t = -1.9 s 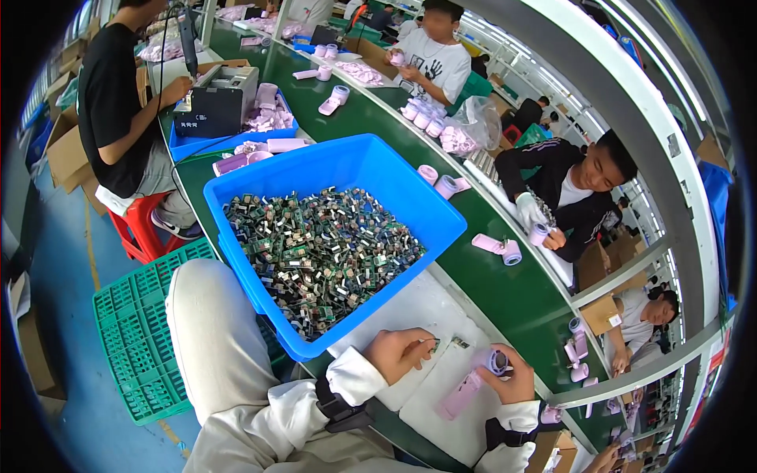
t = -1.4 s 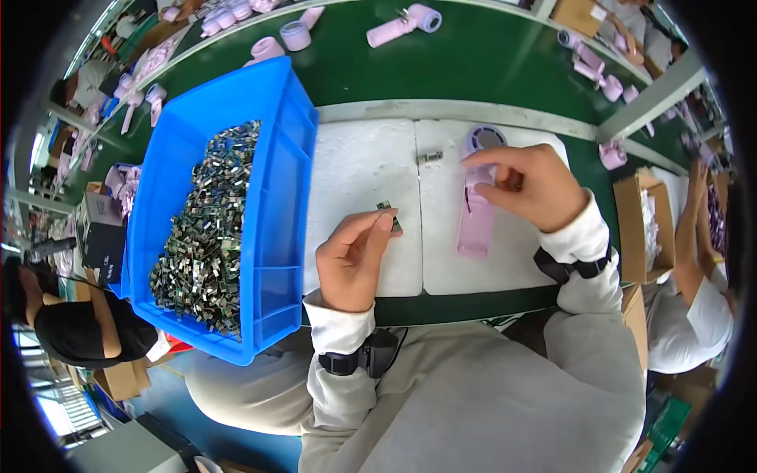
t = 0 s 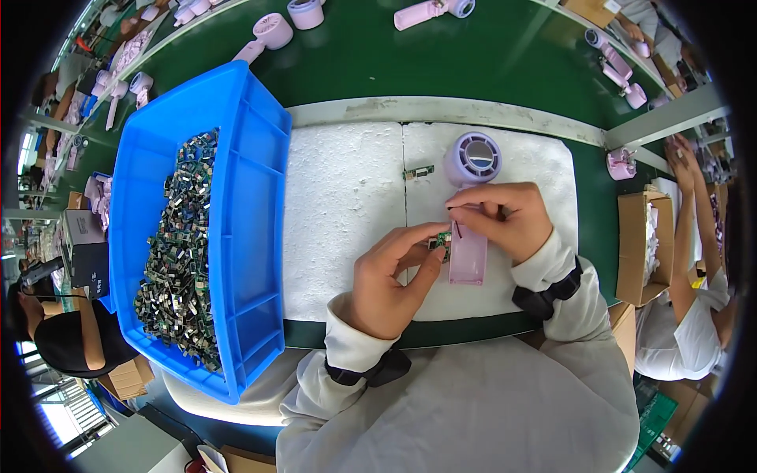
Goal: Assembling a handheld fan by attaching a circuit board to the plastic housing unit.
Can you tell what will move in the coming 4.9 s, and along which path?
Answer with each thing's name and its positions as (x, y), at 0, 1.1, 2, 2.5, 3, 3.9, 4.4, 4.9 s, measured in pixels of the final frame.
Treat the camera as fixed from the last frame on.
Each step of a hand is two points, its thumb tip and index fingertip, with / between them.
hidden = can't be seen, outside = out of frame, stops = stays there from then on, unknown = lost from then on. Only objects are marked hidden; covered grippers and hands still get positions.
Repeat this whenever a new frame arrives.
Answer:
pink and lilac fan housing: (471, 203) (466, 206) (469, 221) (469, 224) (467, 233) (461, 222) (460, 229) (462, 220)
small green circuit board: hidden (424, 220) (434, 230) (437, 236) (443, 248) (434, 227) (435, 237) (438, 223)
right hand: (464, 224)/(454, 212) (460, 226)/(450, 214) (461, 235)/(454, 222) (461, 239)/(456, 226) (463, 248)/(463, 233) (468, 260)/(468, 250) (465, 259)/(468, 250) (455, 252)/(449, 244)

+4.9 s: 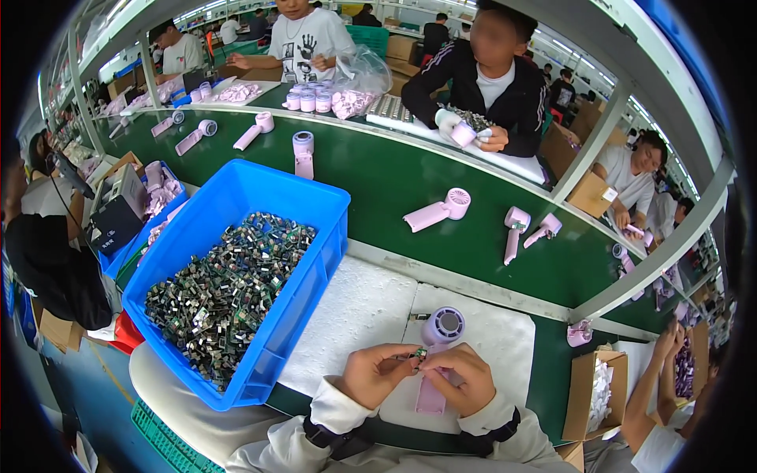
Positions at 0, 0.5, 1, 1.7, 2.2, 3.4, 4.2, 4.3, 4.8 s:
pink and lilac fan housing: (439, 352) (433, 351) (438, 354) (439, 352) (470, 224) (396, 252) stops
pink and lilac fan housing: (440, 210) (440, 210) (440, 210) (440, 210) (440, 210) (457, 266) (395, 348) (396, 345) (411, 337)
small green circuit board: (419, 355) (418, 348) (427, 356) (435, 351) (468, 199) (426, 238) stops
small green circuit board: (419, 316) (419, 316) (419, 316) (419, 316) hidden (418, 326) (403, 354) (399, 355) (397, 360)
left hand: (411, 367)/(419, 349) (414, 359)/(418, 342) (411, 366)/(420, 350) (413, 376)/(428, 341) (424, 323)/(425, 318) (420, 344)/(422, 329) (390, 371)/(407, 348) (389, 369)/(402, 345) (387, 372)/(400, 350)
right hand: (427, 376)/(425, 367) (435, 361)/(429, 352) (437, 360)/(448, 344) (443, 360)/(450, 343) (495, 197)/(495, 181) (498, 255)/(486, 233) (420, 342)/(409, 333) (420, 346)/(410, 336) (413, 337)/(407, 327)

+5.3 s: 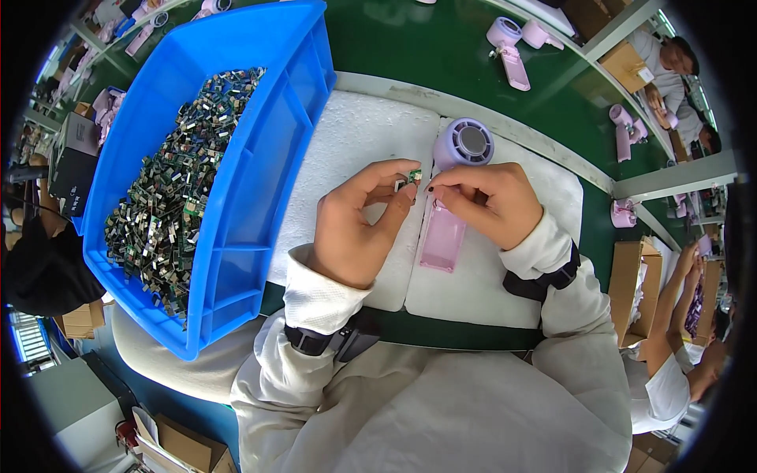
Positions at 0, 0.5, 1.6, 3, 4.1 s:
pink and lilac fan housing: (453, 193) (458, 196) (448, 203) (433, 192) (412, 165)
small green circuit board: (410, 180) (425, 198) (426, 200) (438, 194) hidden
left hand: (410, 195)/(412, 163) (415, 215)/(425, 188) (417, 219)/(427, 192) (417, 212)/(431, 189) (435, 223)/(423, 186)
right hand: (445, 197)/(437, 189) (445, 210)/(440, 198) (445, 208)/(443, 195) (458, 194)/(453, 183) (480, 153)/(477, 149)

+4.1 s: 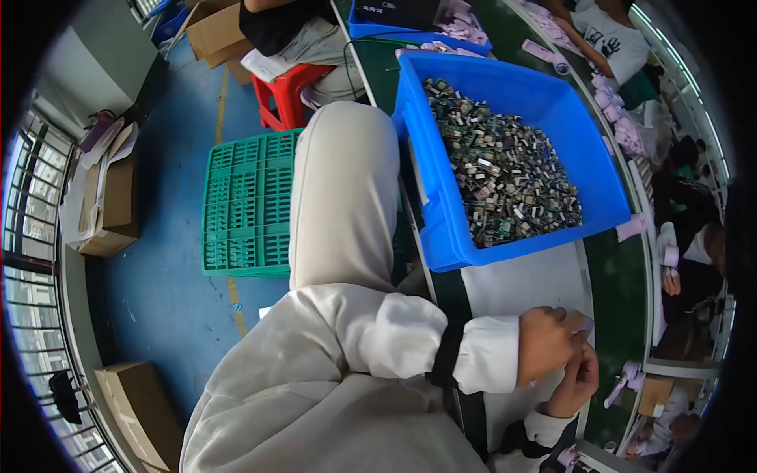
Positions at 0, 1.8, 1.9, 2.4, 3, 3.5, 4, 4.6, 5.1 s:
pink and lilac fan housing: (633, 226) (633, 226) (633, 226) (633, 226) (637, 288) (632, 317) (571, 349) (561, 354) (566, 361)
left hand: (552, 355)/(573, 337) (486, 213)/(506, 205) (477, 211)/(499, 203) (492, 207)/(513, 205) (498, 211)/(522, 187) (475, 235)/(505, 191) (444, 219)/(488, 170) (469, 183)/(490, 155) (480, 171)/(494, 157)
right hand: (579, 351)/(577, 347) outside/(612, 466) outside/(620, 456) (606, 408)/(622, 415) (627, 283)/(639, 299) (643, 318)/(629, 319) (570, 370)/(564, 345) (555, 377)/(557, 350) (558, 383)/(556, 359)

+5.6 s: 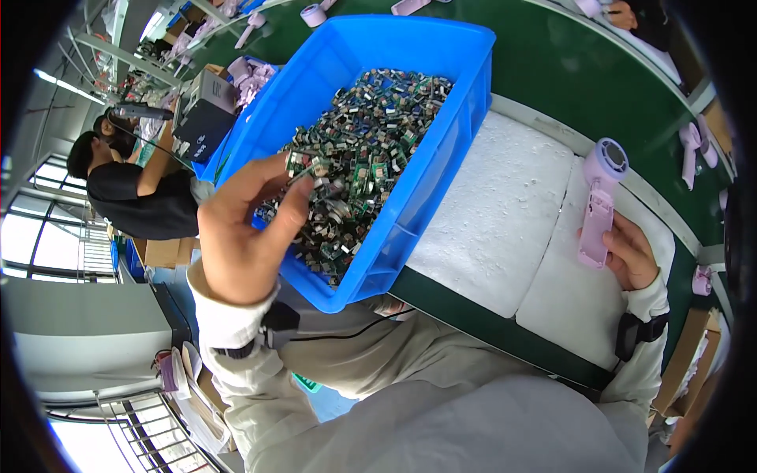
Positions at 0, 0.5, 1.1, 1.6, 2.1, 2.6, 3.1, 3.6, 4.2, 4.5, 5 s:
pink and lilac fan housing: (601, 201) (605, 204) (590, 232) (584, 252) (589, 250) (587, 248) (585, 248) (591, 257) (596, 263) (592, 266) (589, 279)
small green circuit board: (310, 167) (536, 244) (522, 221) (534, 254) (546, 313) (542, 313) (532, 260) (545, 259) (549, 265) (545, 268) (547, 281)
small green circuit board: hidden (506, 226) (491, 212) (479, 203) stops
left hand: (303, 197)/(290, 172) (523, 264)/(532, 240) (509, 230)/(513, 212) (524, 268)/(530, 248) (537, 318)/(555, 304) (532, 319)/(550, 306) (528, 278)/(536, 253) (534, 272)/(542, 246) (533, 276)/(546, 255) (532, 280)/(545, 260) (533, 289)/(548, 271)
right hand: (608, 235)/(592, 207) (597, 240)/(581, 213) (572, 259)/(567, 236) (562, 286)/(555, 270) (567, 262)/(563, 249) (564, 269)/(563, 251) (561, 268)/(555, 253) (562, 271)/(563, 258) (562, 274)/(562, 265) (560, 277)/(560, 267) (556, 288)/(562, 273)

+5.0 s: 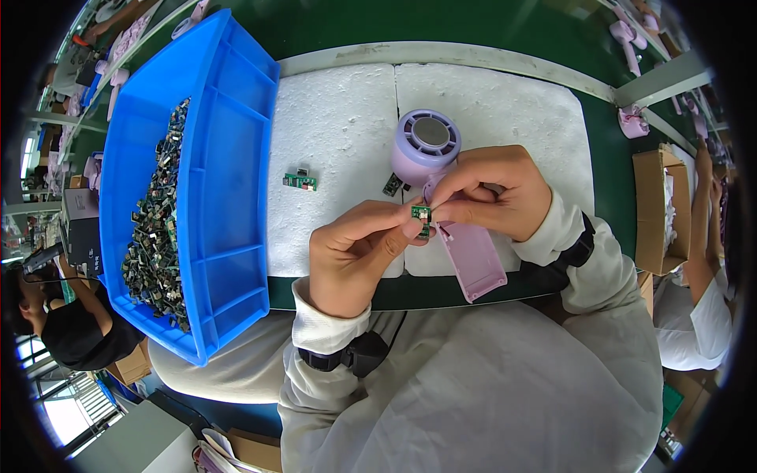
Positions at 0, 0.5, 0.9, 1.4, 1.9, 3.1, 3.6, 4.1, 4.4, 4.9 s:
pink and lilac fan housing: (447, 201) (445, 195) (436, 194) (441, 187) (443, 189) (449, 180) (459, 172) (512, 48) outside outside
small green circuit board: (421, 219) (420, 210) (401, 201) (407, 193) (410, 195) (432, 189) (440, 172) (493, 14) hidden hidden
small green circuit board: (394, 184) (394, 184) (394, 184) (394, 184) (394, 184) (394, 184) (394, 184) (400, 186) (372, 190) (360, 196)
left hand: (411, 234)/(416, 208) (410, 228)/(414, 202) (397, 219)/(393, 189) (405, 213)/(401, 182) (408, 213)/(402, 181) (421, 216)/(419, 184) (428, 213)/(428, 177) (415, 203)/(411, 171) (392, 211)/(388, 184) (381, 214)/(378, 187)
right hand: (440, 219)/(434, 201) (440, 214)/(437, 198) (441, 234)/(424, 228) (436, 203)/(422, 191) (442, 199)/(425, 183) (448, 193)/(489, 179) (457, 191)/(495, 176) (519, 15)/(517, 20) outside outside

